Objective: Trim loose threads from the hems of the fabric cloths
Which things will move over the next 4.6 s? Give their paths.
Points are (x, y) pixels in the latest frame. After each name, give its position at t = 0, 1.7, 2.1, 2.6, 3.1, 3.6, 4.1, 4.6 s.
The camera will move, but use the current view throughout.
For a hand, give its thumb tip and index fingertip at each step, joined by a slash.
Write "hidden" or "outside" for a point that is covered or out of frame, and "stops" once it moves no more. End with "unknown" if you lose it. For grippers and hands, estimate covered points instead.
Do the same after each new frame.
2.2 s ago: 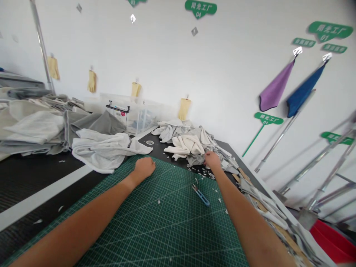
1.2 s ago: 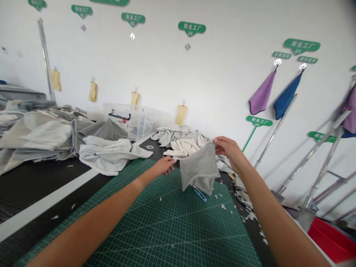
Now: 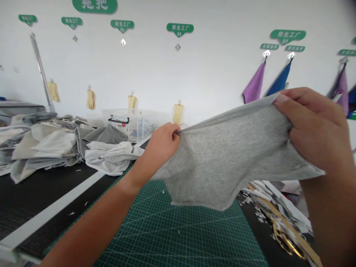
grey cloth with white hems: (222, 157) (192, 215) (176, 205) (177, 209) (171, 199) (168, 200) stops
blue thread snips: (199, 185) (199, 185) (199, 185) (203, 190) (215, 185) (218, 187) stops
left hand: (174, 135)/(180, 134) (147, 167)/(131, 181) (162, 169)/(160, 170) (202, 201)/(200, 193) (205, 191)/(207, 192) (204, 191)/(207, 192) (205, 186)/(206, 187) (210, 192)/(211, 188)

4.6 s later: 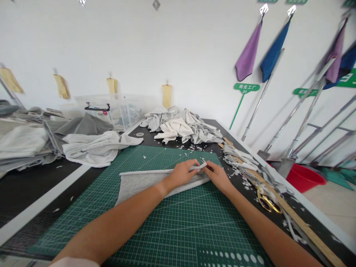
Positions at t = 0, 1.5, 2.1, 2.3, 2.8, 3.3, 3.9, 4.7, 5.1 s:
blue thread snips: (209, 166) (206, 164) (204, 162) (204, 162) (203, 162) (203, 162) (203, 162) (206, 164) (202, 162)
left hand: (199, 170)/(200, 166) (197, 164)/(197, 166) (199, 167)/(199, 165) (197, 164)/(197, 167) (198, 165)/(198, 169) (198, 165)/(198, 166) (198, 166)/(199, 168) (197, 165)/(197, 167) (194, 162)/(194, 167)
right hand: (204, 167)/(203, 169) (200, 169)/(203, 176) (202, 167)/(200, 169) (201, 167)/(201, 171) (202, 165)/(202, 171) (202, 165)/(201, 172) (202, 164)/(203, 173) (211, 164)/(211, 166) (205, 163)/(205, 169)

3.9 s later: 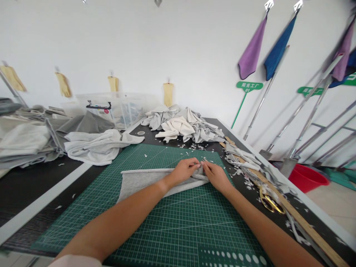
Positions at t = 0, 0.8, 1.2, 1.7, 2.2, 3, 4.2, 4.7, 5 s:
left hand: (200, 165)/(201, 167) (199, 164)/(198, 166) (195, 161)/(196, 166) (193, 159)/(195, 164) (194, 159)/(195, 165) (194, 160)/(196, 165) stops
right hand: (203, 163)/(205, 172) (212, 163)/(212, 166) (206, 162)/(207, 168) (203, 166)/(201, 169) (201, 166)/(200, 171) (200, 167)/(202, 173) stops

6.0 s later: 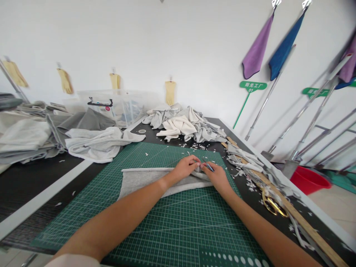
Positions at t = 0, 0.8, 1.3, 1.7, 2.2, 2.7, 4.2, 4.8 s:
grey cloth with white hems: (157, 178) (159, 180) (161, 180) (162, 175) (190, 171) (191, 171) stops
blue thread snips: (209, 167) (213, 165) (217, 165) (224, 162) (231, 160) stops
left hand: (200, 164)/(200, 163) (201, 166)/(200, 164) (194, 166)/(197, 164) (182, 164)/(184, 165) (161, 156)/(164, 156) (161, 149)/(161, 151) (162, 145)/(166, 143) (165, 147)/(168, 146)
right hand: (203, 165)/(203, 169) (209, 163)/(208, 168) (214, 162)/(213, 168) (220, 161)/(219, 166) (229, 160)/(228, 164) stops

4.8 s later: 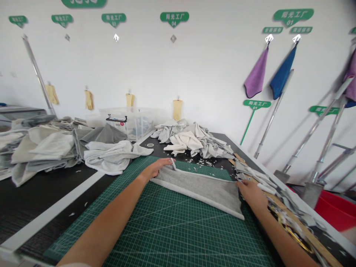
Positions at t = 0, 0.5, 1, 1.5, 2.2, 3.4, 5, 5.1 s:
grey cloth with white hems: (200, 187) (200, 185) (202, 189) (204, 191) (209, 192) stops
blue thread snips: (243, 179) (242, 180) (242, 181) (242, 176) (186, 163) (192, 163) hidden (184, 166)
left hand: (173, 162)/(175, 161) (170, 157)/(173, 159) (176, 158)/(178, 162) (179, 162)/(181, 164) (181, 163)/(181, 165) (184, 166)/(183, 171) (180, 162)/(181, 164) (180, 162)/(181, 164)
right hand: (238, 181)/(238, 185) (237, 181)/(238, 185) (237, 181)/(237, 185) (240, 178)/(241, 179) (182, 163)/(186, 170) (186, 165)/(186, 167) unknown

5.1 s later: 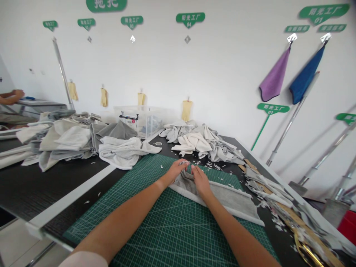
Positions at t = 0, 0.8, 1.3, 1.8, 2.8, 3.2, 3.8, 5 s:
grey cloth with white hems: (218, 197) (218, 197) (218, 197) (218, 197) (217, 196) (218, 196) (218, 195) (218, 152)
blue thread snips: (193, 168) (191, 169) (191, 169) (191, 169) (191, 169) (196, 166) (198, 169) (341, 133)
left hand: (189, 163)/(189, 165) (190, 165)/(190, 168) (190, 165)/(190, 169) (190, 165)/(190, 168) (190, 166)/(191, 169) (191, 165)/(191, 169) (193, 169)/(194, 168) (185, 119)/(191, 126)
right hand: (193, 167)/(193, 175) (192, 169)/(192, 174) (193, 169)/(192, 174) (193, 168)/(192, 175) (193, 168)/(192, 175) (196, 165)/(195, 172) (194, 168)/(193, 172) (307, 130)/(313, 138)

